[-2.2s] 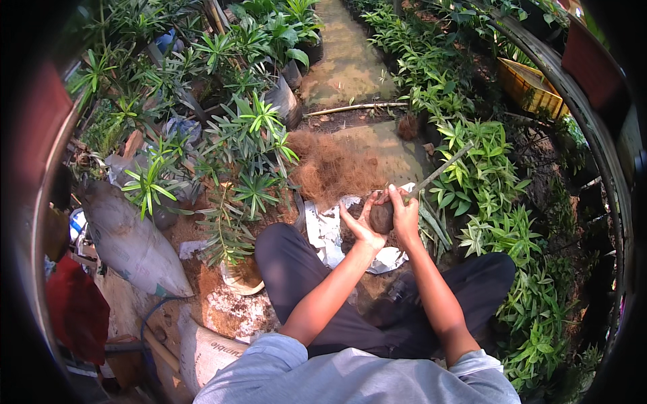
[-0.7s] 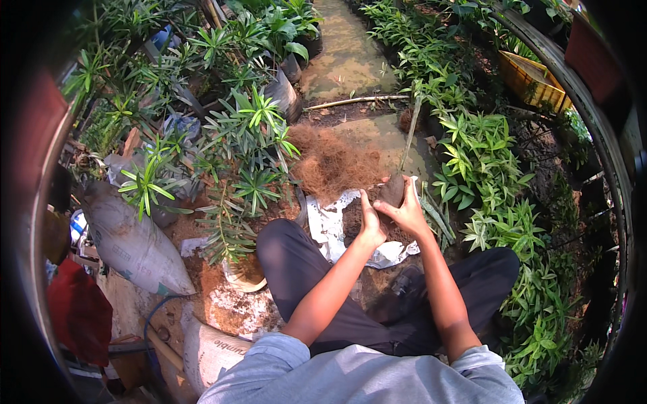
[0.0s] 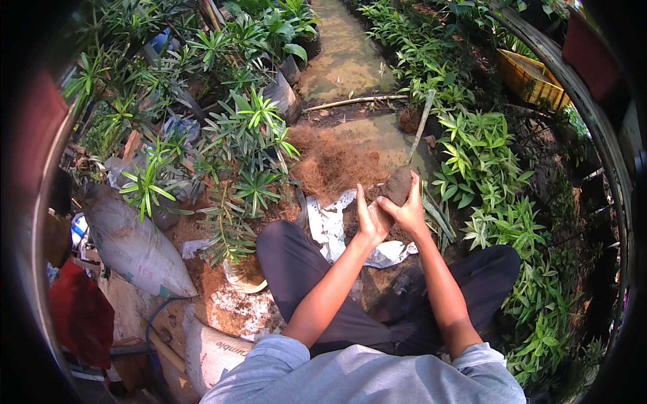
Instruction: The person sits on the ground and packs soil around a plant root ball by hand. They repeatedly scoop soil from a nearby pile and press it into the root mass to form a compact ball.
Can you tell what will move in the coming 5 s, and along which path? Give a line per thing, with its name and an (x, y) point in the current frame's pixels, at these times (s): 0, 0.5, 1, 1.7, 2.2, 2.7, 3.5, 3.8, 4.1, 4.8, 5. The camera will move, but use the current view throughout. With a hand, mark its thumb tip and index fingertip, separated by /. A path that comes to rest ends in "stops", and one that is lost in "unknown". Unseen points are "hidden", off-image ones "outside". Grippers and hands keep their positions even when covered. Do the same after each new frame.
soil root ball with green stem: (398, 187) (388, 193) (401, 202) (387, 206) (387, 200) (376, 211) (384, 210) (391, 211) (377, 210) (386, 207) (389, 202)
left hand: (357, 185)/(397, 186) (359, 184)/(396, 186) (365, 186)/(405, 187) (334, 203)/(378, 193) (330, 193)/(372, 182) (336, 197)/(376, 190) (345, 196)/(384, 193) (354, 195)/(400, 188) (339, 199)/(382, 183) (337, 195)/(383, 183) (342, 191)/(388, 182)
right hand: (379, 201)/(407, 170) (375, 202)/(394, 175) (388, 194)/(396, 185) (373, 205)/(382, 195) (397, 180)/(386, 176) (371, 206)/(375, 195) (373, 203)/(380, 192) (381, 199)/(384, 190) (367, 203)/(373, 196) (382, 192)/(383, 182) (395, 184)/(398, 173)

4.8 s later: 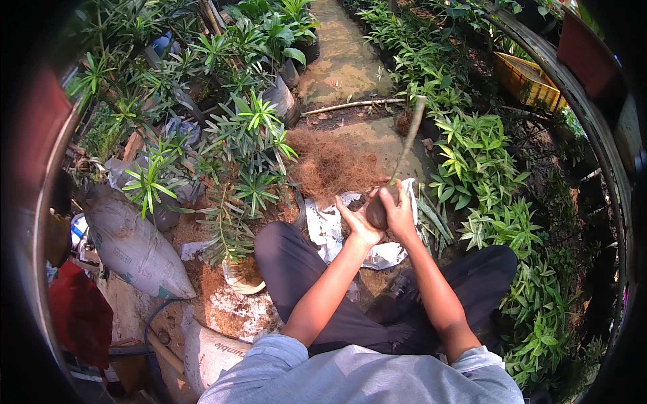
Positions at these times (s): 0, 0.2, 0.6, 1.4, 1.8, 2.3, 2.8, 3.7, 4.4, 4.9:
soil root ball with green stem: (381, 208) (384, 203) (382, 208) (382, 210) (389, 205) (384, 209) (405, 204) (398, 204) (402, 197) (405, 198)
left hand: (333, 197)/(379, 184) (338, 193)/(383, 183) (336, 198)/(379, 189) (340, 196)/(378, 194) (339, 194)/(376, 189) (355, 190)/(377, 191) (409, 212)/(409, 198) (389, 206)/(386, 176) (408, 219)/(406, 202) (378, 197)/(378, 172)
right hand: (377, 193)/(378, 183) (390, 185)/(393, 175) (381, 192)/(383, 185) (389, 186)/(391, 184) (402, 181)/(391, 186) (385, 193)/(385, 185) (418, 179)/(406, 182) (414, 178)/(414, 176) (423, 175)/(414, 174) (428, 175)/(418, 174)

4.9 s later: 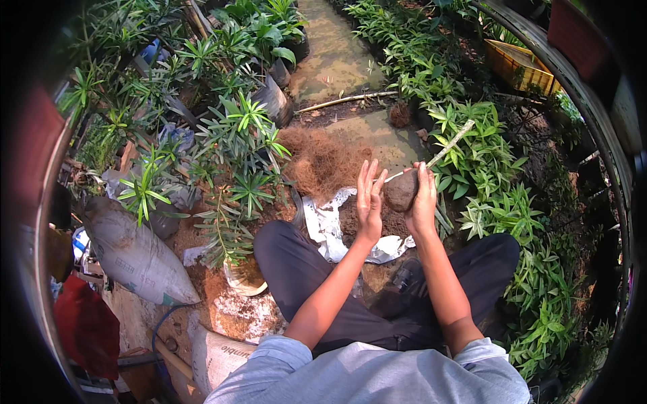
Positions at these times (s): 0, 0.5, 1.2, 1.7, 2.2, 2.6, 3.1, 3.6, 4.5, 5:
soil root ball with green stem: (402, 190) (388, 200) (379, 212) (383, 210) (384, 213) (384, 214) (388, 201) (398, 196) (400, 200) (389, 205)
left hand: (375, 190)/(374, 165) (363, 191)/(379, 183) (361, 184)/(391, 182) (363, 184)/(395, 183) (371, 190)/(388, 192) (374, 190)/(391, 191) (372, 187)/(393, 187) (392, 194)/(395, 184) (366, 183)/(379, 178) (377, 188)/(390, 187)
right hand: (425, 166)/(415, 165) (374, 189)/(381, 185) (377, 195)/(374, 205) (400, 188)/(389, 202) (389, 192)/(396, 190) (394, 194)/(401, 193) (391, 183)/(394, 172) (411, 176)/(400, 173) (413, 173)/(400, 180) (388, 182)/(409, 173)

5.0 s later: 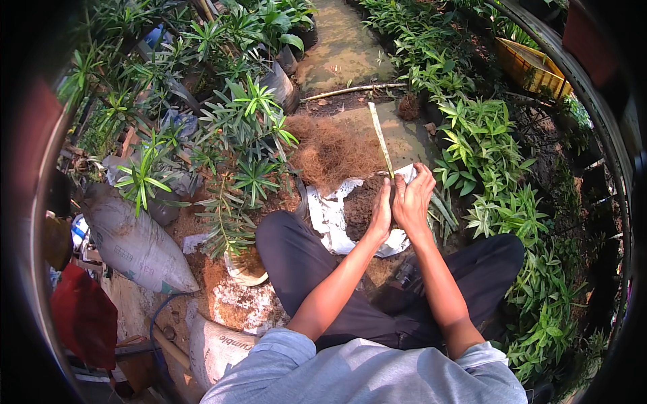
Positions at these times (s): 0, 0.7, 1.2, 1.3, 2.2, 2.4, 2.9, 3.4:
soil root ball with green stem: (395, 198) (386, 195) (368, 184) (365, 175) (364, 179) (368, 181) (379, 188) (384, 189)
left hand: (384, 181)/(396, 180) (367, 174)/(385, 180) (342, 169)/(368, 166) (342, 167)/(361, 161) (345, 167)/(364, 160) (342, 168)/(368, 161) (360, 170)/(385, 167) (388, 183)/(389, 176)
right hand: (396, 175)/(417, 166) (383, 200)/(416, 163) (407, 189)/(410, 185) (394, 206)/(404, 193) (393, 207)/(392, 202) (392, 196)/(400, 187) (406, 174)/(397, 180) (415, 172)/(401, 179)

